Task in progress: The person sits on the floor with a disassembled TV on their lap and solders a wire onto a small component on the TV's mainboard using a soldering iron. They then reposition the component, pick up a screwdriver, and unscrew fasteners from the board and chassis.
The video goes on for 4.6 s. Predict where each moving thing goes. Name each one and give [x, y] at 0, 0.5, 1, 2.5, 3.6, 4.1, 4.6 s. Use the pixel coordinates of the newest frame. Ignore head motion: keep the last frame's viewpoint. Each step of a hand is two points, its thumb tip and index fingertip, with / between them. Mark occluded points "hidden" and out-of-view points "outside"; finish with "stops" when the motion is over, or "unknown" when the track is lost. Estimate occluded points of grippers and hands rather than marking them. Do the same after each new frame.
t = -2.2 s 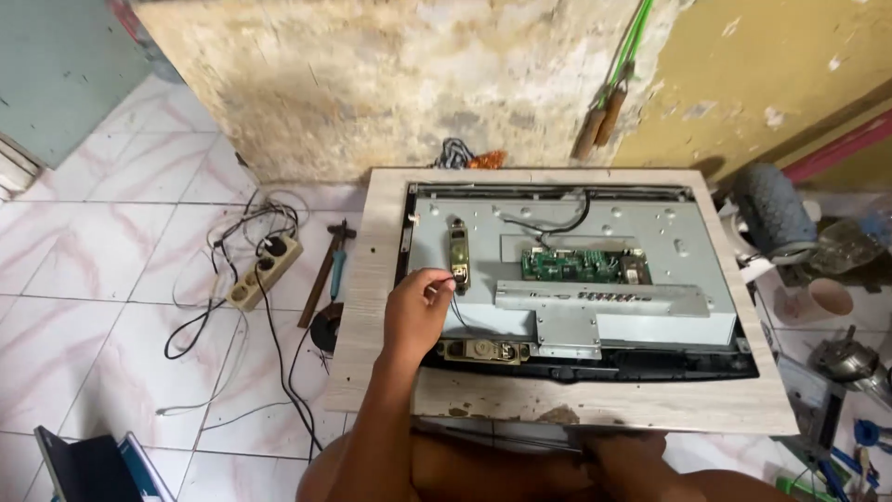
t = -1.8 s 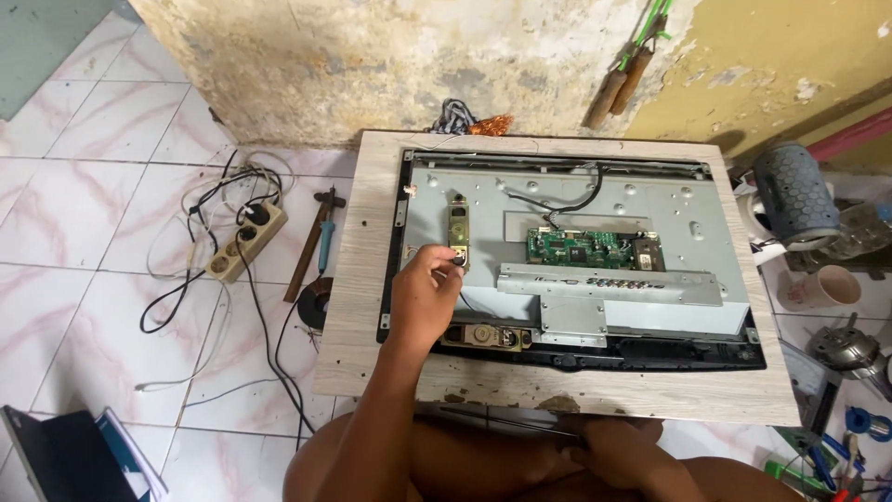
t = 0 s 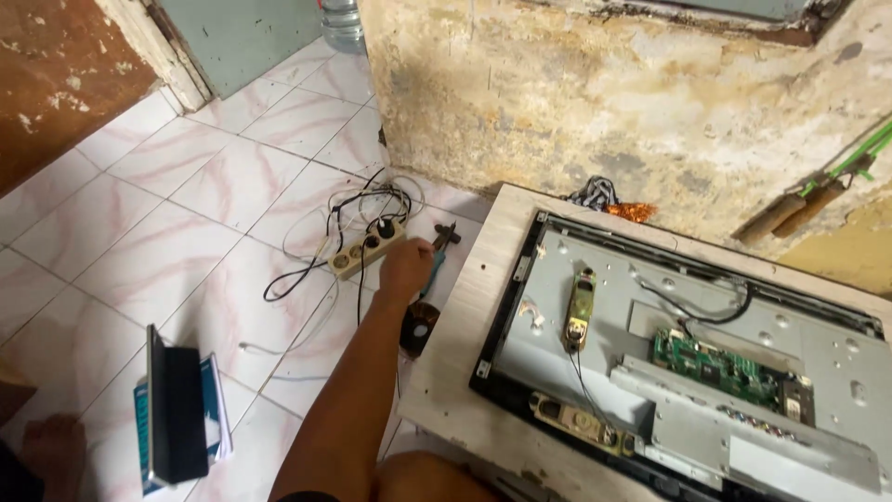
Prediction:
light blue soldering iron: [439, 257] [439, 270] [349, 206] outside outside outside outside
left hand: [426, 251]/[427, 247] [431, 281]/[429, 281] [358, 228]/[348, 224] [594, 422]/[585, 412] [604, 437]/[613, 419] stops

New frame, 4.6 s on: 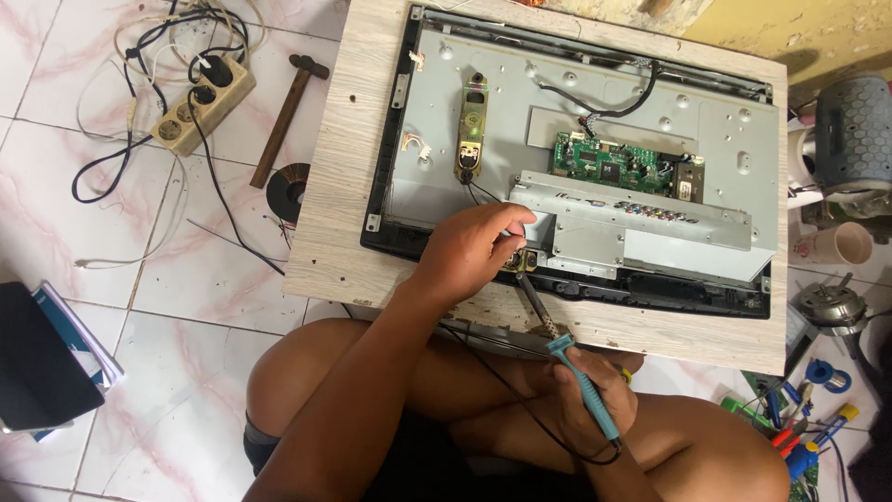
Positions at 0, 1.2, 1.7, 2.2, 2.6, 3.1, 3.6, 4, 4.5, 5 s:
light blue soldering iron: [562, 349] [542, 355] [541, 355] [543, 353] [543, 353] [559, 354] [558, 343] [553, 339] stops
right hand: [560, 365]/[573, 350] [535, 378]/[554, 355] [535, 376]/[553, 355] [536, 374]/[554, 356] [537, 375]/[555, 354] [554, 377]/[570, 359] [557, 363]/[570, 349] [552, 359]/[565, 343] stops

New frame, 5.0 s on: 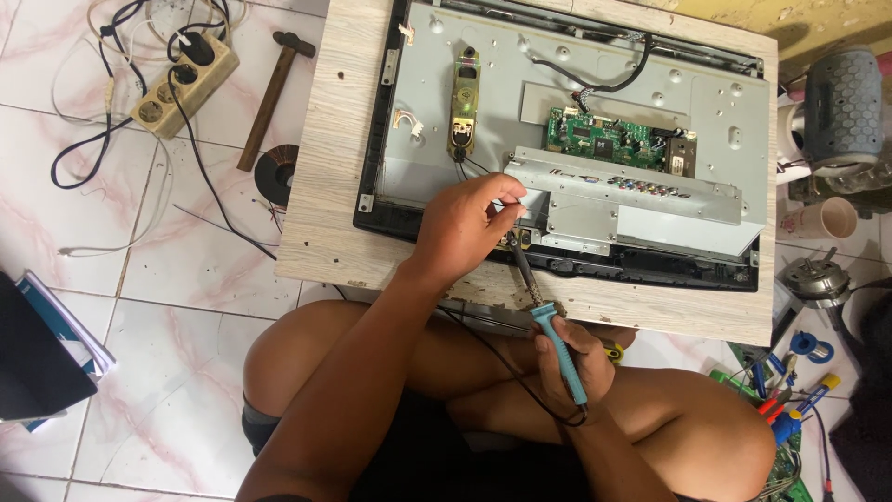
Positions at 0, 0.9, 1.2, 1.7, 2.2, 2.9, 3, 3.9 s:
light blue soldering iron: [545, 315] [561, 323] [561, 322] [565, 321] [568, 321] [571, 320] [571, 320] [636, 344]
oblong brass-backed TV speaker: [463, 103] [463, 103] [463, 103] [463, 103] [463, 103] [461, 100] [462, 104] [518, 198]
thin black speaker wires: [474, 169] [499, 192] [484, 166] [435, 157] [428, 155] hidden hidden hidden
left hand: [521, 209]/[518, 192] [516, 195]/[510, 175] [477, 165]/[469, 146] [424, 155]/[419, 146] [452, 147]/[431, 137] [455, 149]/[440, 133] [451, 150]/[437, 134] [454, 207]/[457, 197]
right hand: [542, 336]/[557, 322] [560, 343]/[576, 330] [560, 345]/[576, 331] [563, 346]/[580, 330] [569, 346]/[585, 329] [568, 346]/[586, 329] [568, 346]/[586, 329] [628, 371]/[652, 354]

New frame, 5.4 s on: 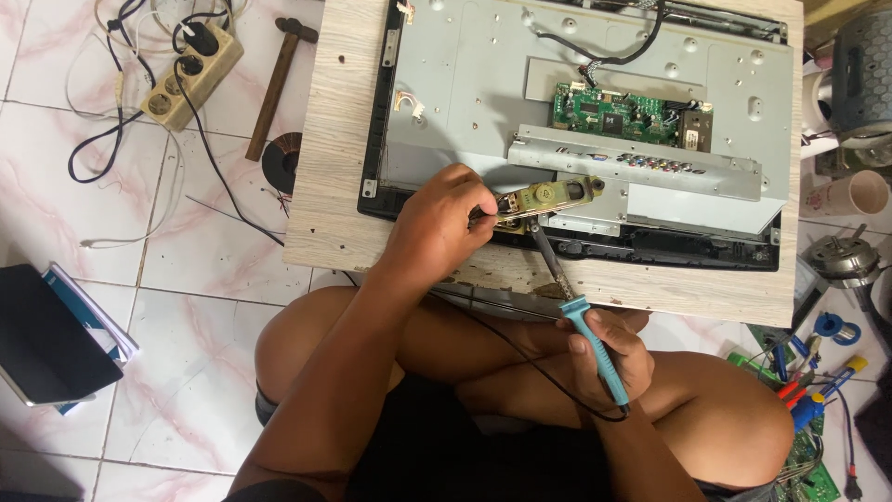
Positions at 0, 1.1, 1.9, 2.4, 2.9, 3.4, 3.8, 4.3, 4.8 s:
light blue soldering iron: [577, 311] [554, 302] [552, 300] [554, 300] [601, 293] [618, 290] [587, 280] [565, 274] [554, 266]
thin black speaker wires: [498, 215] [492, 218] [489, 216] [490, 217] [479, 202] [480, 200] [480, 198] stops
left hand: [490, 219]/[484, 205] [487, 225]/[476, 211] [487, 223]/[474, 212] [485, 224]/[473, 213] [475, 191]/[455, 184] [467, 180]/[450, 171] [463, 188]/[457, 181] [489, 209]/[469, 202] [490, 206]/[471, 203]
right hand: [578, 333]/[594, 318] [551, 319]/[567, 307] [550, 320]/[568, 309] [553, 321]/[569, 310] [600, 334]/[626, 308] [631, 336]/[643, 302] [593, 300]/[613, 283] [566, 290]/[578, 278] [558, 278]/[572, 268]

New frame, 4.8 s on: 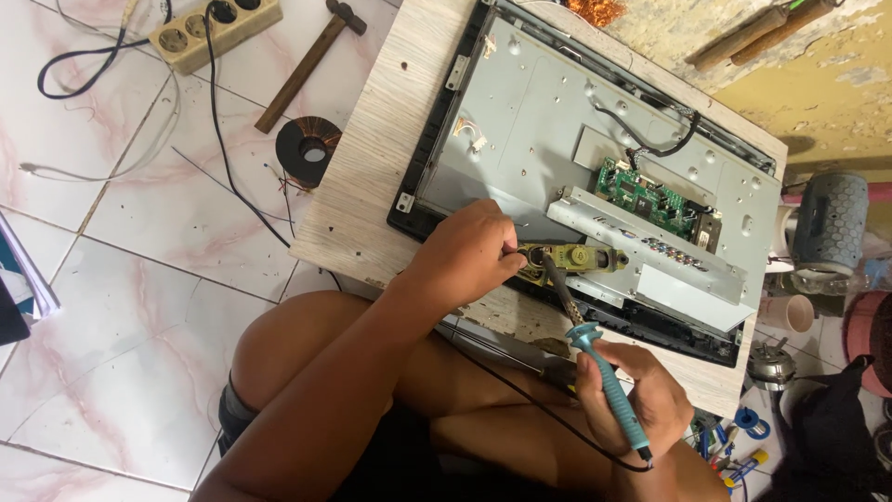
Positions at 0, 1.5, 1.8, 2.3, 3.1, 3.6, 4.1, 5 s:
light blue soldering iron: [585, 339] [587, 329] [587, 330] [585, 331] [600, 349] [701, 385] [682, 343] [680, 358]
thin black speaker wires: [520, 251] [510, 248] [511, 249] [509, 247] [501, 226] hidden hidden hidden
left hand: [521, 261]/[503, 253] [526, 263]/[506, 249] [526, 263]/[505, 251] [522, 258]/[502, 249] [511, 236]/[490, 232] [500, 177]/[479, 171] [510, 169]/[520, 160] [522, 264]/[528, 261]
right hand: [587, 351]/[603, 346] [583, 357]/[597, 336] [584, 361]/[593, 338] [582, 360]/[591, 339] [590, 374]/[604, 359] [717, 415]/[722, 411] [723, 364]/[693, 361] [709, 384]/[692, 376]

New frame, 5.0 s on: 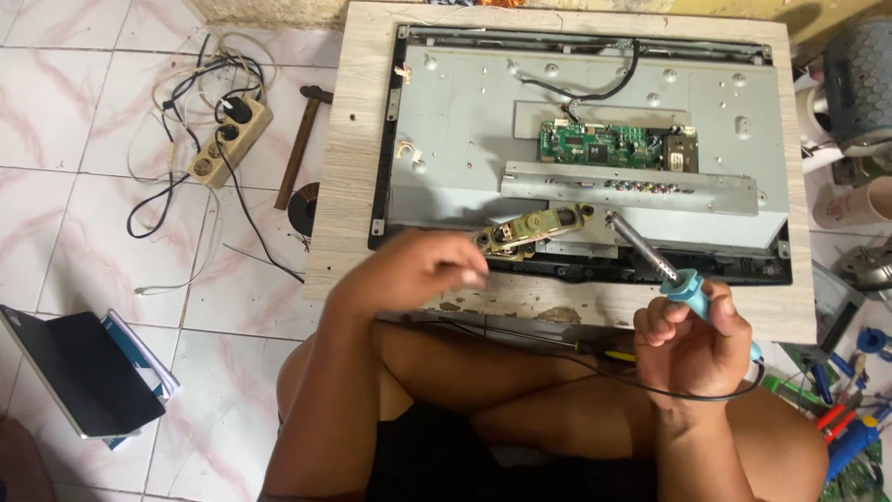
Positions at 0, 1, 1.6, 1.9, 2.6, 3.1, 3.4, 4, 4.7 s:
light blue soldering iron: [684, 289] [637, 291] [623, 295] [612, 295] [593, 294] [587, 293] [587, 292] [574, 302] [561, 311]
oblong brass-backed TV speaker: [534, 226] [526, 230] [516, 229] [525, 224] [520, 226] stops
left hand: [471, 258]/[478, 252] [503, 256]/[496, 238] [463, 213]/[440, 199] [500, 247]/[492, 230] [479, 229]/[453, 227] [448, 211]/[449, 190] [459, 221]/[459, 213] [460, 215]/[428, 220] [433, 210]/[431, 183]
right hand: [727, 305]/[702, 302] [677, 309]/[658, 313] [664, 311]/[646, 320] [644, 324]/[634, 299] [609, 328]/[619, 299] [598, 330]/[615, 304] [594, 328]/[611, 303] [577, 334]/[588, 331] [560, 355]/[565, 343]

